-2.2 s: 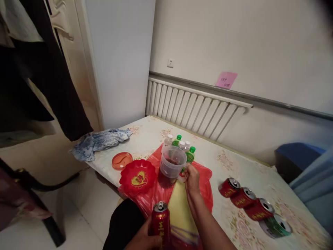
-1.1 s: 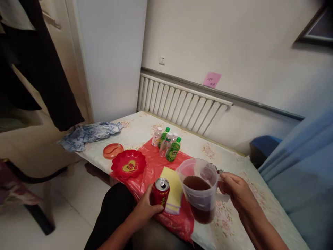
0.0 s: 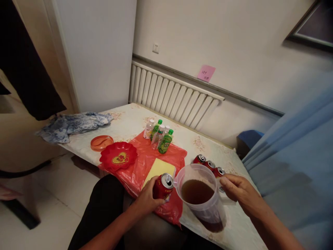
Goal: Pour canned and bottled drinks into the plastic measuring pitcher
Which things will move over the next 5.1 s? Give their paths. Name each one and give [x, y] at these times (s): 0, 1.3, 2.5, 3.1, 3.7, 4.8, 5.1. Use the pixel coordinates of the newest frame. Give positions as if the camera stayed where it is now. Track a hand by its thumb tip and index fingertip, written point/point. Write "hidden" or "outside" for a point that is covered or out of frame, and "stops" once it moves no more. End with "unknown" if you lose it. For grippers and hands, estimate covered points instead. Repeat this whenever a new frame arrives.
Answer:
clear plastic measuring pitcher: [201, 197] [196, 196] [198, 197] [197, 197] stops
right hand: [219, 178]/[229, 192] [211, 179]/[223, 191] [211, 180]/[225, 190] [210, 179]/[224, 190] [210, 180]/[224, 189] stops

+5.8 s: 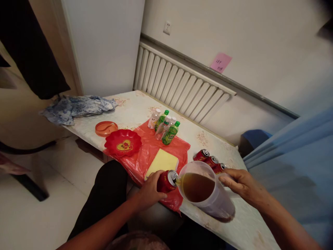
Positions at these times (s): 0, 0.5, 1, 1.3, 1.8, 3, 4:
clear plastic measuring pitcher: [206, 191] [203, 191] [190, 177] [177, 151] [155, 133] [153, 131] [153, 131]
red drink can: [168, 181] [166, 181] [159, 174] [152, 174] [145, 172] [175, 179] [233, 195]
left hand: [166, 195]/[167, 172] [165, 195]/[166, 172] [157, 187]/[158, 166] [150, 187]/[151, 166] [143, 186]/[145, 164] [172, 190]/[174, 171] [171, 168]/[171, 160]
right hand: [218, 176]/[230, 187] [216, 175]/[228, 186] [209, 162]/[216, 174] [196, 143]/[200, 152] [171, 130]/[170, 137] [170, 188]/[174, 170] [229, 193]/[235, 193]

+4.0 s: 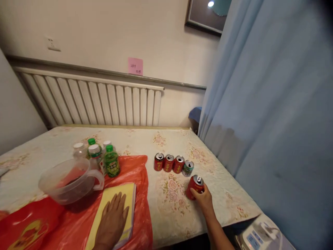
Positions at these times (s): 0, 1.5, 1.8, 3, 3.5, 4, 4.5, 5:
red drink can: [195, 187] [200, 169] [199, 169] [199, 169] [196, 171] stops
left hand: [126, 208]/[125, 196] [125, 210]/[124, 197] [125, 210]/[124, 197] [126, 208]/[125, 196] [125, 209]/[125, 198] [123, 212]/[125, 200] [116, 205]/[123, 200] [115, 202]/[121, 196]
right hand: [192, 188]/[197, 182] [196, 176]/[200, 170] [196, 176]/[200, 169] [196, 177]/[201, 171] [198, 185]/[204, 180] unknown

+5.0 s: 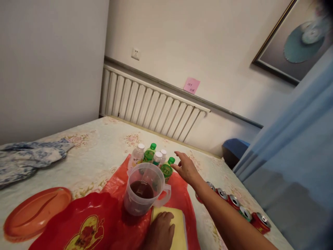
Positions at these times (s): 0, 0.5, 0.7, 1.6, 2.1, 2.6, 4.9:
green plastic tea bottle: [165, 172] [177, 176] [189, 197] [190, 233] outside outside [173, 237]
green bottle cap: [172, 160] [188, 166] [206, 182] [205, 197] [181, 200] [169, 218] hidden
left hand: [169, 225]/[174, 220] [173, 223]/[176, 213] [176, 228]/[172, 202] outside/[188, 231] outside/[183, 248] outside/[185, 248] outside/[170, 225]
right hand: [173, 165]/[174, 153] [184, 168]/[182, 166] [202, 183]/[198, 182] [201, 198]/[198, 199] [182, 206]/[177, 199] [170, 223]/[165, 211] unknown

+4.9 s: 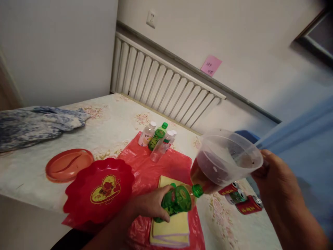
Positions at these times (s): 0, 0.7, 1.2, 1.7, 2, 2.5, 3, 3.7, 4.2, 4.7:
clear plastic measuring pitcher: hidden [238, 205] [232, 202] [231, 198] [231, 198] [233, 196] stops
green plastic tea bottle: [176, 200] [174, 188] stops
left hand: [168, 224]/[176, 191] [165, 203]/[175, 178] [163, 204]/[175, 179] stops

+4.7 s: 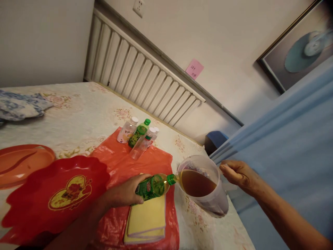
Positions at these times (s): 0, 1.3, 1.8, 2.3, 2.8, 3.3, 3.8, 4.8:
clear plastic measuring pitcher: [203, 185] [201, 186] [196, 189] [182, 173] [172, 162] [145, 157] [138, 161] [137, 160]
green plastic tea bottle: [153, 187] [153, 187] [151, 186] [152, 191] [156, 214] [157, 218] [157, 217] [164, 212]
left hand: [139, 201]/[152, 176] [139, 201]/[152, 177] [139, 203]/[152, 177] [140, 211]/[155, 182] [142, 243]/[159, 207] outside/[158, 213] [143, 249]/[160, 209] [153, 235]/[168, 201]
right hand: [218, 166]/[232, 176] [217, 166]/[229, 177] [216, 169]/[225, 184] unknown

